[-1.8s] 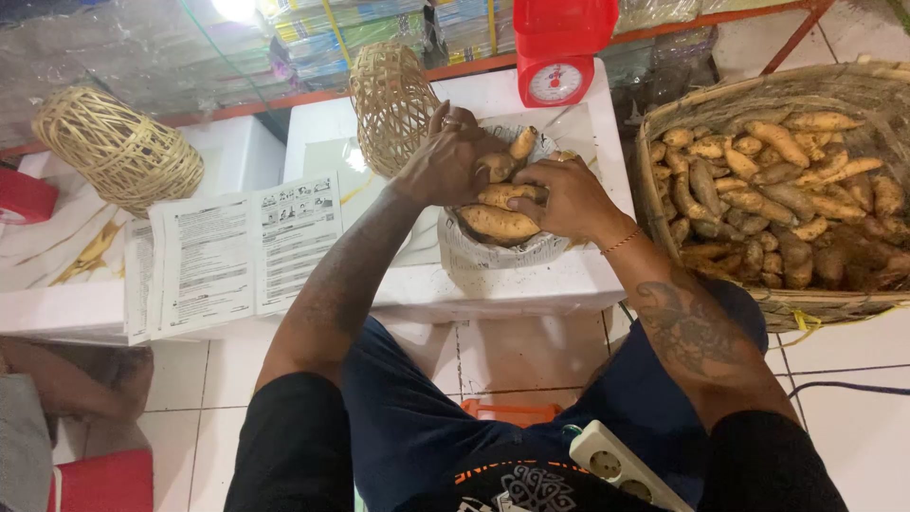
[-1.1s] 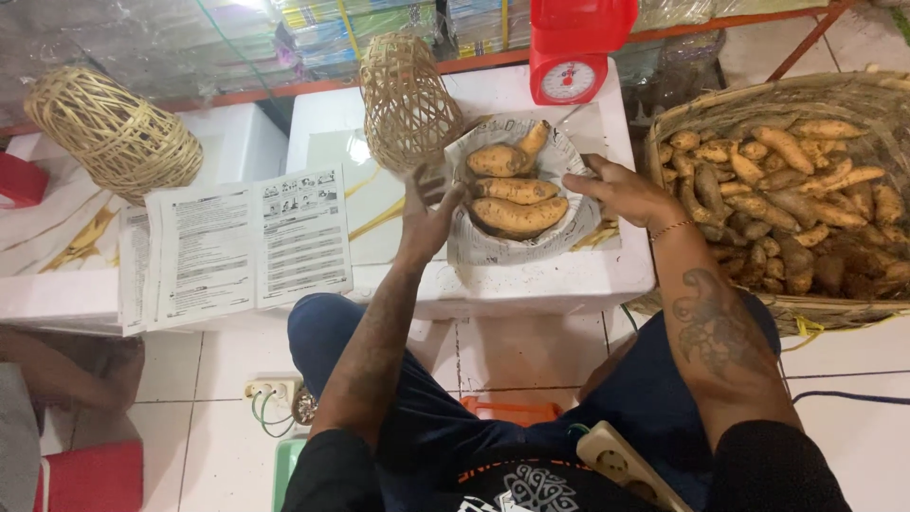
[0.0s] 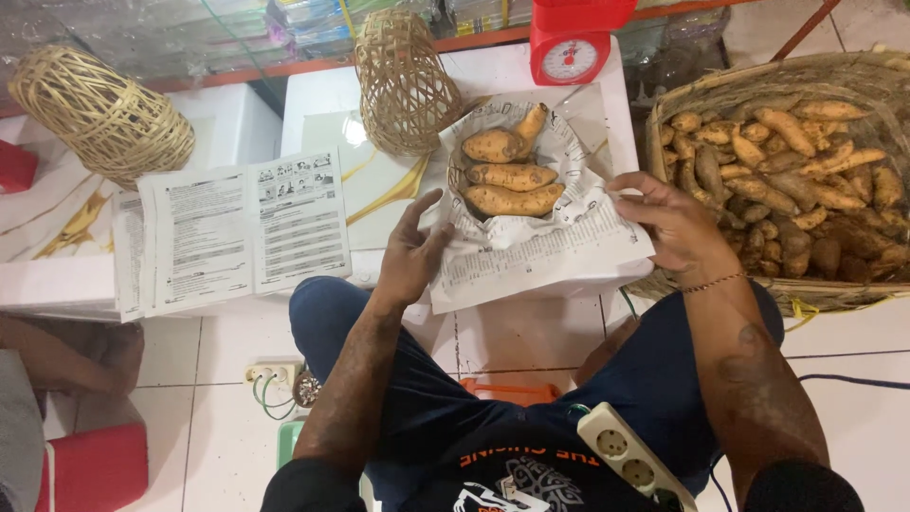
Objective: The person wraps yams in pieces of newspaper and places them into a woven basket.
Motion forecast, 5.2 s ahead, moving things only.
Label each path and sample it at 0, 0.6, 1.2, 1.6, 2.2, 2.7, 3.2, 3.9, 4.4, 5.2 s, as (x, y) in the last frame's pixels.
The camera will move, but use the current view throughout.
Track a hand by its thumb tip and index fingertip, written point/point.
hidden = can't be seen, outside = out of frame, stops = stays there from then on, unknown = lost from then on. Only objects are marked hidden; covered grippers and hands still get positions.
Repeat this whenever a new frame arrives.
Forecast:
printed newspaper lining: (537, 253) (514, 236) (529, 167) (509, 165) (473, 177) (472, 191) (471, 182) (493, 190) (515, 175) (513, 174)
left hand: (449, 228)/(440, 195) (443, 220)/(452, 210) (435, 176)/(440, 189) (420, 171)/(429, 182) (428, 176)/(418, 166) (473, 222)/(439, 179) (479, 214)/(435, 180) (478, 207)/(432, 153) (491, 208)/(447, 161) (481, 199)/(470, 174)
right hand: (626, 208)/(619, 187) (594, 187)/(599, 172) (593, 203)/(594, 156) (587, 172)/(576, 157) (498, 189)/(513, 167) (458, 184)/(454, 176) (469, 181)/(483, 176) (459, 175)/(464, 167) (469, 156)/(509, 153) (447, 128)/(498, 129)

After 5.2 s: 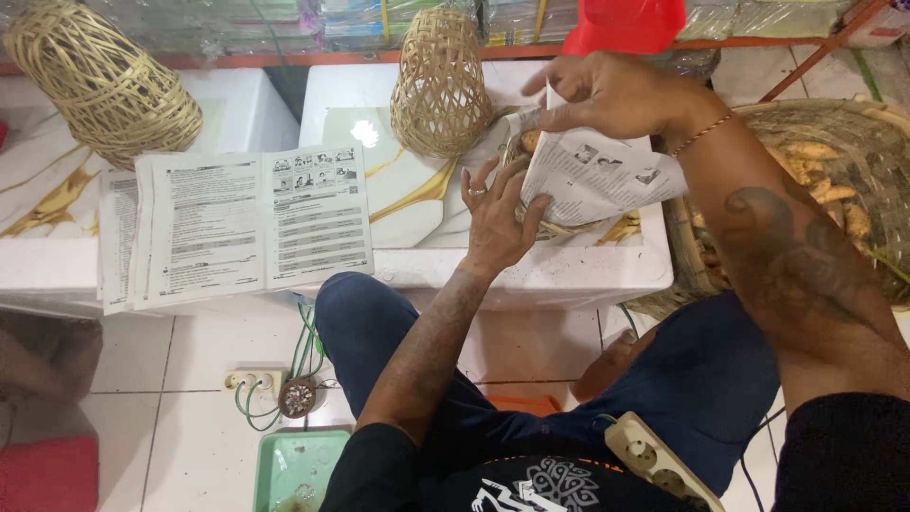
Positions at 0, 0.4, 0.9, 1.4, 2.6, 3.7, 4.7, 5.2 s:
printed newspaper lining: (590, 174) (591, 174) (579, 184) (591, 177) (592, 161) (586, 180) (554, 131) (561, 126)
left hand: (544, 198)/(533, 173) (531, 191)/(527, 188) (519, 189)/(519, 192) (539, 193)/(532, 178) (531, 185)/(529, 191) (535, 183)/(523, 182) (688, 193)/(677, 179) (704, 163)/(673, 151)
right hand: (538, 121)/(590, 127) (531, 121)/(546, 113) (513, 132)/(525, 39) (546, 141)/(522, 114) (524, 86)/(533, 92) (622, 212)/(642, 200) (613, 214)/(644, 184) (606, 217)/(619, 183)

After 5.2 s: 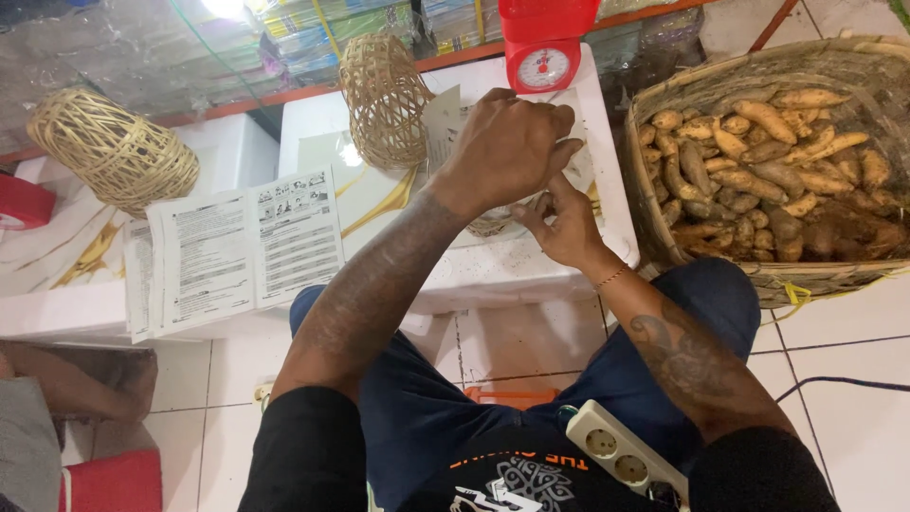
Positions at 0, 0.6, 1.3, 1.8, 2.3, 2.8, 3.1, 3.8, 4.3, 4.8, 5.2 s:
printed newspaper lining: (446, 131) (484, 205) (497, 195) (468, 156) (513, 192) (500, 175) (492, 171) (491, 159) stops
left hand: (578, 145)/(552, 137) (569, 160)/(543, 157) (547, 151)/(561, 107) (583, 172)/(573, 153) (598, 84)/(587, 94) unknown
right hand: (515, 208)/(526, 174) (523, 202)/(536, 187) (537, 183)/(550, 205) (542, 194)/(553, 215) (529, 190)/(555, 208) (539, 189)/(549, 204) (527, 192)/(547, 197) (547, 174)/(545, 172) (549, 173)/(559, 153) (542, 177)/(540, 169) (541, 180)/(540, 172)

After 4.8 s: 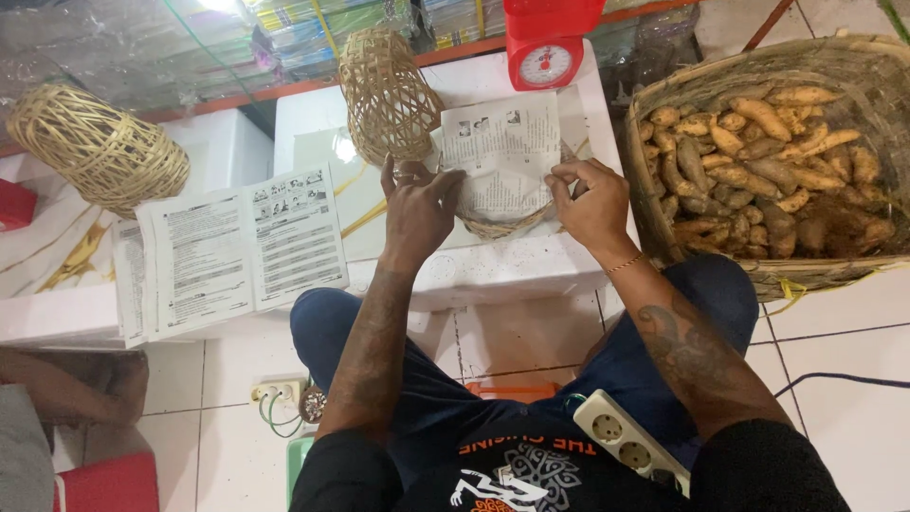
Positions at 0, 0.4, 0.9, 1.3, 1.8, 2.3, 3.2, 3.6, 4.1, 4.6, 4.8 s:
left hand: (458, 189)/(461, 180) (466, 197)/(469, 189) (472, 192)/(452, 155) (469, 199)/(475, 176) (485, 224)/(480, 191) (486, 215)/(478, 203) (492, 204)/(500, 155) (497, 209)/(497, 139) (493, 204)/(485, 126) (512, 177)/(500, 130) (509, 168)/(505, 121)
right hand: (554, 180)/(553, 173) (553, 183)/(553, 175) (557, 189)/(556, 180) (555, 188)/(555, 178) (524, 229)/(530, 203) (527, 229)/(543, 221) (513, 207)/(509, 167) (511, 208)/(528, 164) (516, 215)/(539, 186) (515, 202)/(522, 155) (521, 186)/(521, 149)

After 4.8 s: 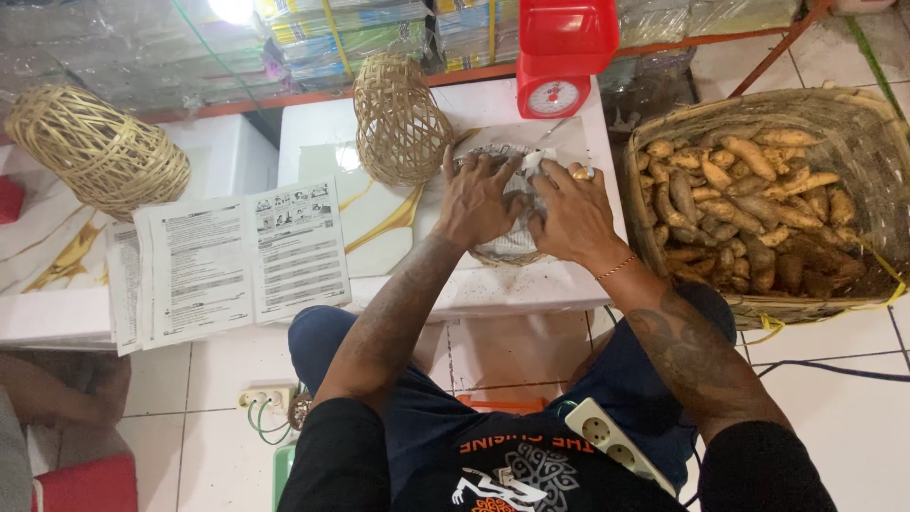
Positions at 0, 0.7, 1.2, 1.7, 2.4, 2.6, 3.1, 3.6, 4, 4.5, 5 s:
printed newspaper lining: (520, 193) (514, 191) (506, 192) (506, 196) (502, 200) (501, 199) (507, 199) (505, 201) (496, 200) (498, 220) (504, 232)
small woven basket of yams: (515, 210) (515, 210) (515, 210) (515, 210) (515, 210) (515, 210) (506, 205) (500, 201) (480, 204) (480, 198) (464, 204)
left hand: (521, 202)/(519, 156) (509, 197)/(493, 160) (500, 201)/(469, 150) (494, 202)/(466, 149) (480, 198)/(459, 175) (482, 196)/(460, 179) (497, 225)/(473, 190) (472, 254)/(471, 243) (466, 274)/(493, 252) (437, 240)/(442, 220) (452, 271)/(447, 264)
right hand: (531, 219)/(533, 185) (518, 220)/(530, 192) (512, 222)/(531, 190) (516, 224)/(532, 190) (513, 223)/(536, 181) (510, 221)/(534, 189) (548, 184)/(561, 159) (561, 224)/(567, 204) (528, 237)/(529, 264) (552, 208)/(571, 158) (562, 216)/(560, 214)

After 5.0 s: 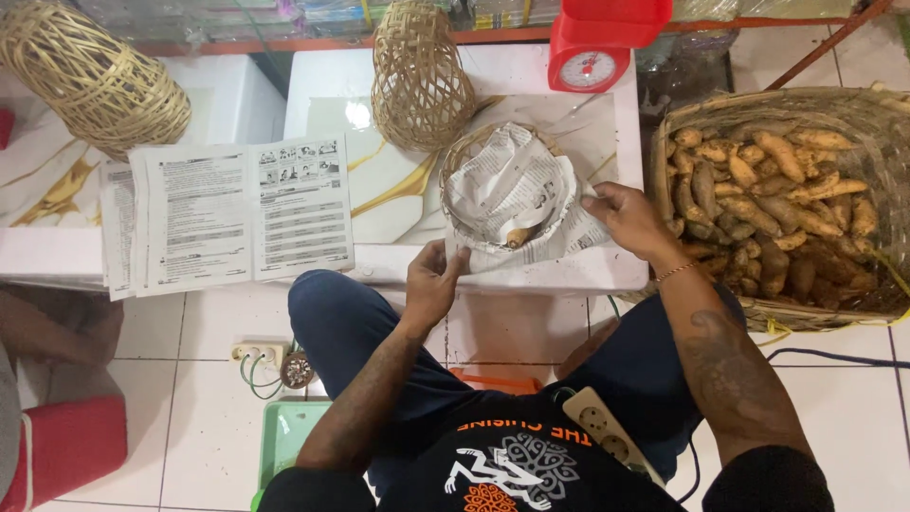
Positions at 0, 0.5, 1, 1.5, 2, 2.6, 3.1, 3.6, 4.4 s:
printed newspaper lining: (523, 213) (537, 255) (537, 216) (530, 186) (518, 176) (481, 184) (503, 191) (517, 206) (516, 198)
left hand: (465, 249)/(460, 241) (469, 281)/(442, 249) (428, 249)/(436, 207) (455, 228)/(456, 221) (431, 206)/(443, 208) (426, 215)/(433, 225) (428, 227)/(406, 221) (494, 231)/(481, 206) (473, 215)/(473, 238)
right hand: (586, 202)/(584, 200) (612, 237)/(603, 190) (638, 178)/(612, 150) (614, 135)/(611, 128) (595, 172)/(588, 150) (494, 179)/(503, 116) (479, 180)/(490, 162) (499, 184)/(487, 185) (451, 148)/(477, 134)

